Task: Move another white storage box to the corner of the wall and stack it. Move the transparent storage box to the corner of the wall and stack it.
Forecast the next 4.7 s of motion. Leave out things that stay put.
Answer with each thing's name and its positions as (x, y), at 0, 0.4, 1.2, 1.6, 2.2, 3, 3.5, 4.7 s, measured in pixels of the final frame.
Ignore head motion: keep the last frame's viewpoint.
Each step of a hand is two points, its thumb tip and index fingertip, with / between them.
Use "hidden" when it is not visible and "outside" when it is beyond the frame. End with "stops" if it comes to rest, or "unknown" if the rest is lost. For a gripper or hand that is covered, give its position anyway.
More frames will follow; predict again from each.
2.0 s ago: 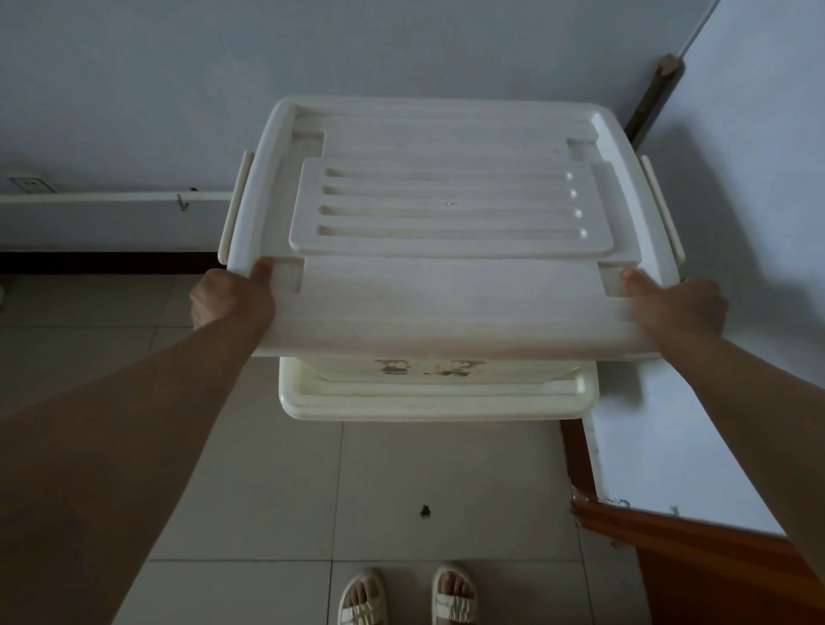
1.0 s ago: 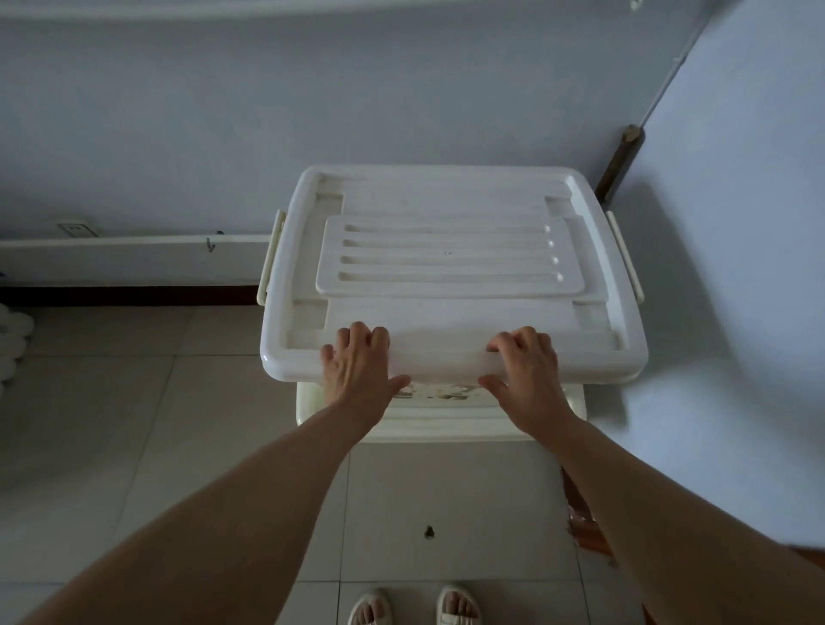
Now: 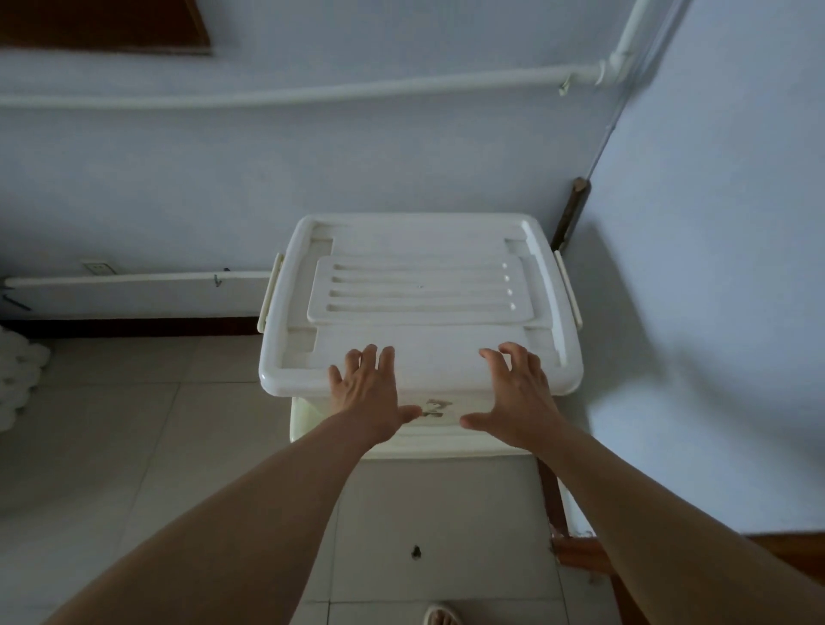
left hand: (420, 402)/(388, 342) (444, 471)/(430, 394) outside outside outside outside outside outside
right hand: (454, 416)/(480, 345) (470, 495)/(516, 414) outside outside outside outside outside outside

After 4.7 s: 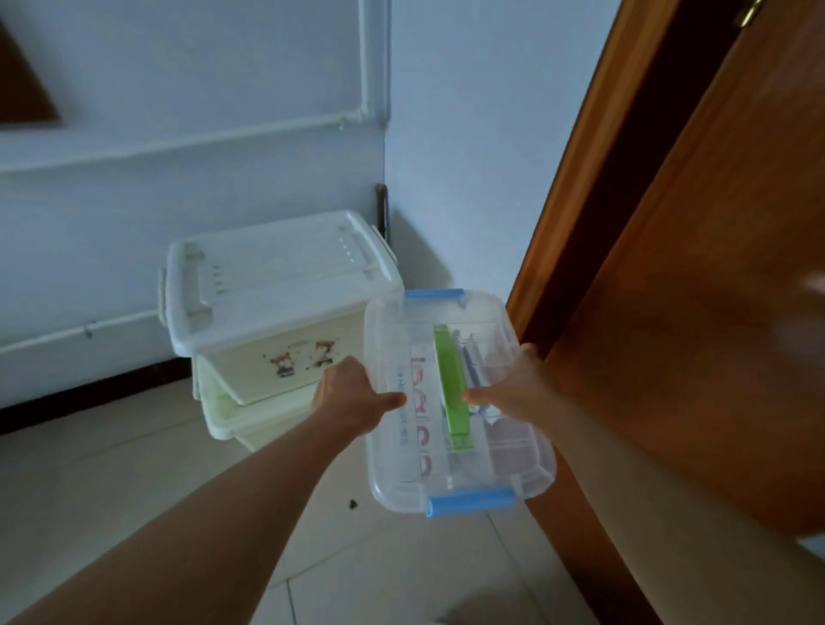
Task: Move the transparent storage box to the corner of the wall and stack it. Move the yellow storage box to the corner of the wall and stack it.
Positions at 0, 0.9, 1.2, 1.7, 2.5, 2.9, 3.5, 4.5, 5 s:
transparent storage box with green handle: (454, 397) (350, 241) (343, 238) (341, 241) (340, 243) (337, 234) stops
left hand: (404, 392)/(367, 388) (303, 217)/(272, 217) (300, 213)/(273, 212) (305, 215)/(280, 216) (304, 215)/(276, 213) (302, 208)/(268, 204) (315, 221)/(289, 212) (635, 607)/(594, 527) outside
right hand: (458, 392)/(518, 351) (338, 211)/(380, 191) (332, 205)/(363, 189) (334, 205)/(361, 190) (332, 205)/(362, 191) (332, 198)/(361, 181) (353, 228)/(400, 207) (650, 612)/(733, 600) outside

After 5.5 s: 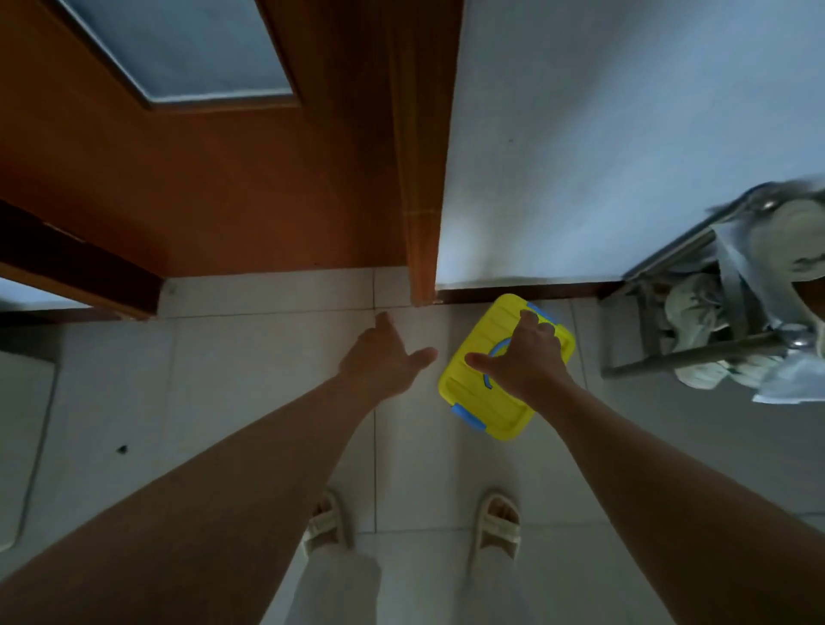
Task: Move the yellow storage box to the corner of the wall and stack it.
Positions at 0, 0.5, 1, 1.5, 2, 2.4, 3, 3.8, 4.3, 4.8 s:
yellow storage box with blue handle: (505, 366) (505, 366) (507, 365) (504, 369) (455, 377) (375, 375) (2, 487) outside outside outside
left hand: (435, 346)/(383, 313) (481, 371)/(449, 351) (479, 365)/(458, 343) (484, 363)/(450, 346) (429, 376)/(384, 373) (341, 383)/(292, 399) outside outside unknown
right hand: (464, 353)/(523, 315) (492, 380)/(532, 356) (511, 381)/(559, 375) (509, 378)/(552, 375) (463, 384)/(508, 359) (382, 382)/(425, 323) outside/(41, 334) unknown

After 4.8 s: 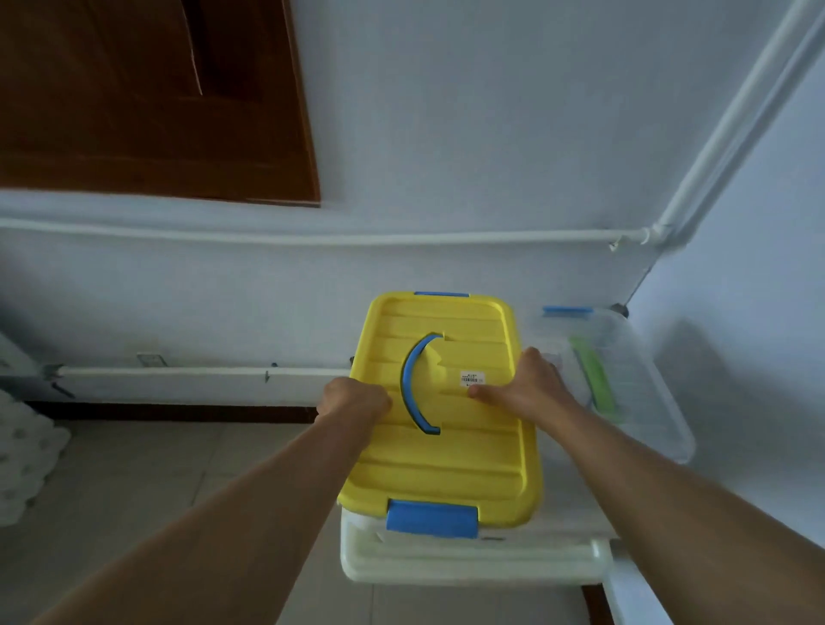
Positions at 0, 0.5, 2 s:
yellow storage box with blue handle: (441, 397) (446, 372) (451, 365)
left hand: (386, 395)/(361, 395) (396, 372)/(378, 374) (424, 451)/(419, 421)
right hand: (464, 387)/(515, 363) (465, 363)/(508, 340) (518, 432)/(490, 411)

